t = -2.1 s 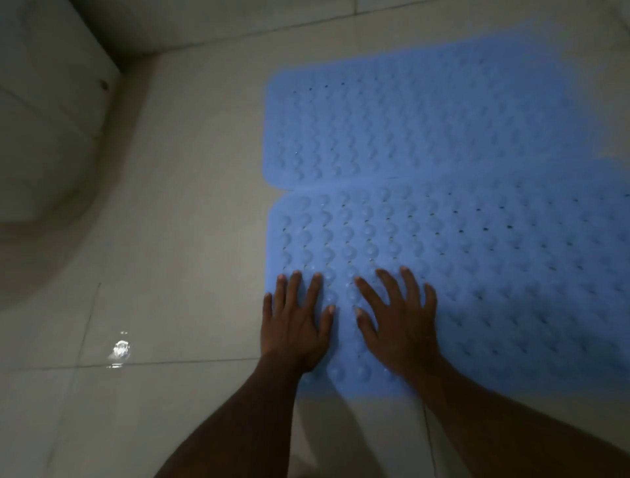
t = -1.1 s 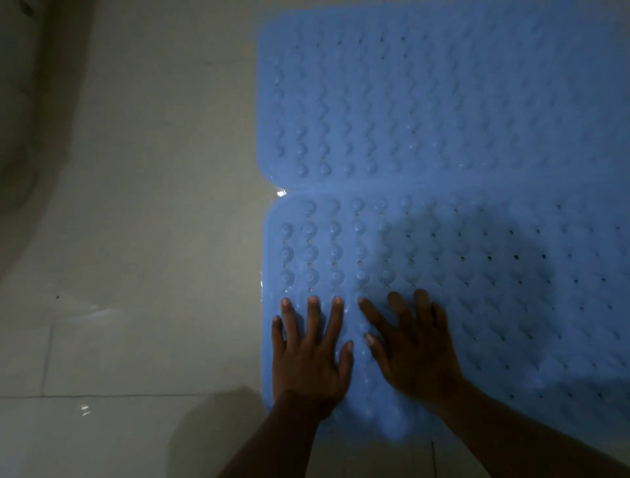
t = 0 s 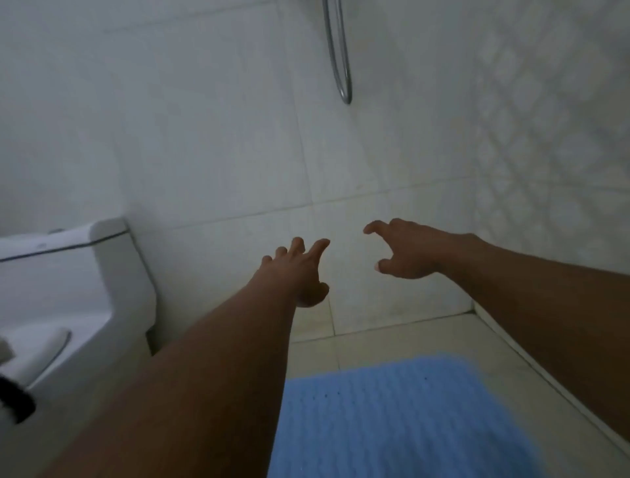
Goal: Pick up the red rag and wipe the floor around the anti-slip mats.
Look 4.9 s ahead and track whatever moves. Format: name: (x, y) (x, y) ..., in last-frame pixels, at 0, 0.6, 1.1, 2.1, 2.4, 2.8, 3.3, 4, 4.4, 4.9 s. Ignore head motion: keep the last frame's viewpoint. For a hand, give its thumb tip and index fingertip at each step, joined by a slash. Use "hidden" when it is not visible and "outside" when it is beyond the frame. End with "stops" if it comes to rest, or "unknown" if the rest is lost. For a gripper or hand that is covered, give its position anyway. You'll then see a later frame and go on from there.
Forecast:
left hand: (327, 283)/(325, 235) outside outside unknown
right hand: (373, 263)/(364, 226) outside outside unknown

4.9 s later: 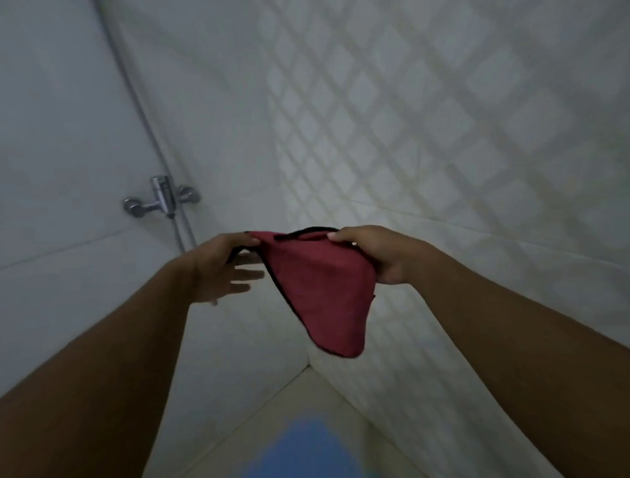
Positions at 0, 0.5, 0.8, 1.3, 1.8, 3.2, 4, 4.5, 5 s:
red rag with black trim: (323, 284) (123, 391) outside outside outside outside outside outside outside
left hand: (260, 248)/(267, 254) (13, 354)/(51, 380) outside outside outside outside outside outside outside
right hand: (331, 239)/(326, 250) (157, 323)/(152, 333) (60, 432)/(38, 440) outside outside outside outside outside outside

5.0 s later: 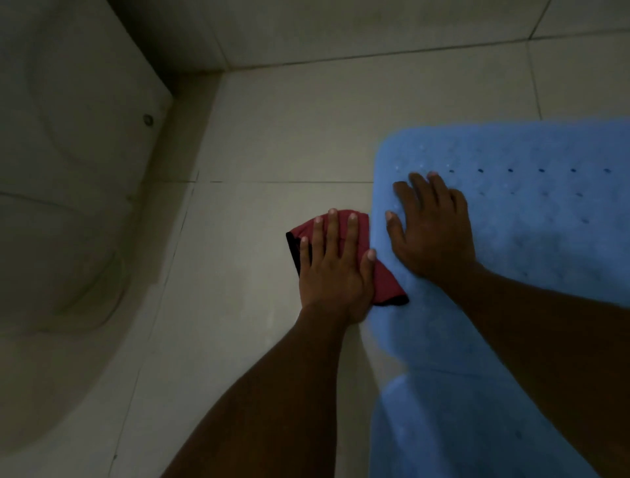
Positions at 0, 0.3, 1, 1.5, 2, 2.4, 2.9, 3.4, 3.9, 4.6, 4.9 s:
red rag with black trim: (340, 256) (340, 239) (344, 177) (348, 168) (360, 142) (455, 91) (503, 87) (611, 86) outside outside outside
left hand: (367, 250)/(348, 215) (368, 233)/(343, 202) (371, 175)/(353, 147) (374, 177)/(366, 147) (389, 144)/(363, 137) (478, 109)/(473, 85) (469, 164)/(453, 136) (565, 166)/(568, 139) outside outside outside
right hand: (397, 210)/(407, 186) (397, 215)/(405, 186) (401, 214)/(405, 185) (402, 212)/(410, 180) (491, 178)/(538, 159) (507, 182)/(550, 161) (531, 162)/(561, 139) (577, 105)/(571, 87) outside outside outside

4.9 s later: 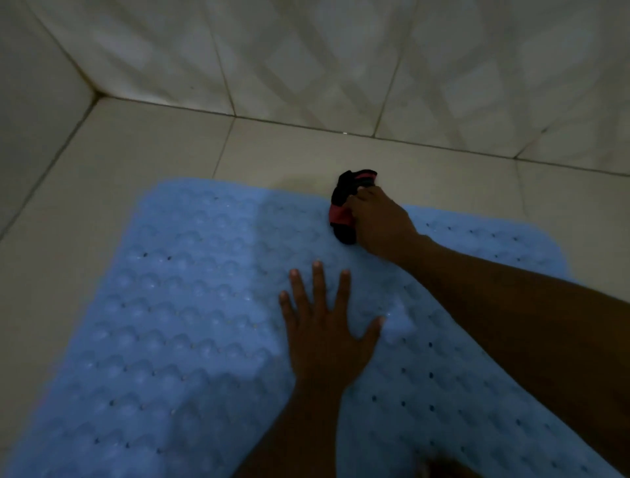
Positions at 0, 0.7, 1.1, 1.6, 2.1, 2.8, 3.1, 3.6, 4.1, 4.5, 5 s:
red rag with black trim: (352, 205) (440, 186) (564, 223) outside outside outside outside outside outside outside outside
left hand: (377, 319)/(340, 274) (378, 313)/(350, 271) (527, 362)/(508, 307) (532, 367)/(511, 314) (528, 370)/(513, 314) outside/(493, 422) outside outside outside outside outside
right hand: (357, 227)/(352, 204) (435, 211)/(432, 190) (545, 242)/(548, 232) (601, 395)/(599, 358) (616, 409)/(609, 375) outside outside outside outside outside outside

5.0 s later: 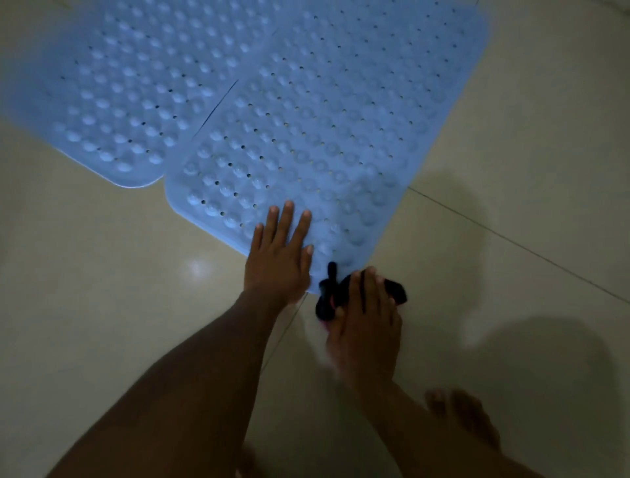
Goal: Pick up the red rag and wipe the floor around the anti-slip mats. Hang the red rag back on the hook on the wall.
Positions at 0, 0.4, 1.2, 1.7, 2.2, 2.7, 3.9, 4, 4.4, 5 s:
red rag with black trim: (356, 296) (338, 319) (201, 245) (203, 214) outside hidden hidden hidden hidden hidden
left hand: (310, 246)/(305, 213) (358, 349)/(356, 306) (209, 256)/(208, 226) (168, 186)/(177, 209) outside unknown
right hand: (342, 310)/(358, 279) (359, 213)/(356, 215) (249, 232)/(257, 216) (218, 208)/(203, 198) outside unknown

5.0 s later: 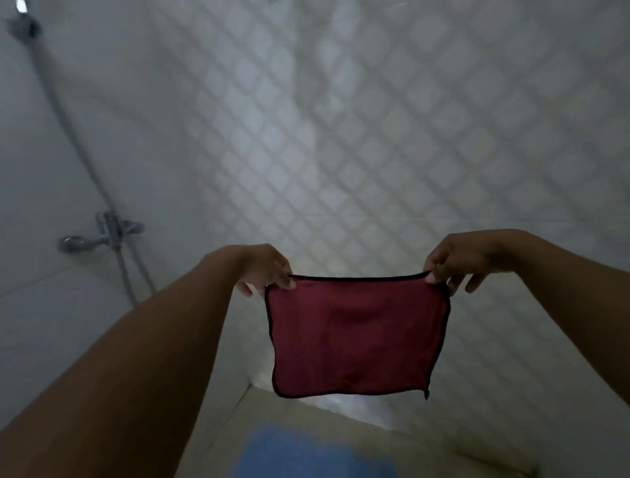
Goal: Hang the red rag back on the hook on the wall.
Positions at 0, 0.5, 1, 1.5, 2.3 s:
red rag with black trim: (354, 335) outside hidden hidden hidden
left hand: (295, 285)/(290, 284) (576, 196)/(563, 197) unknown
right hand: (430, 281)/(430, 285) outside unknown

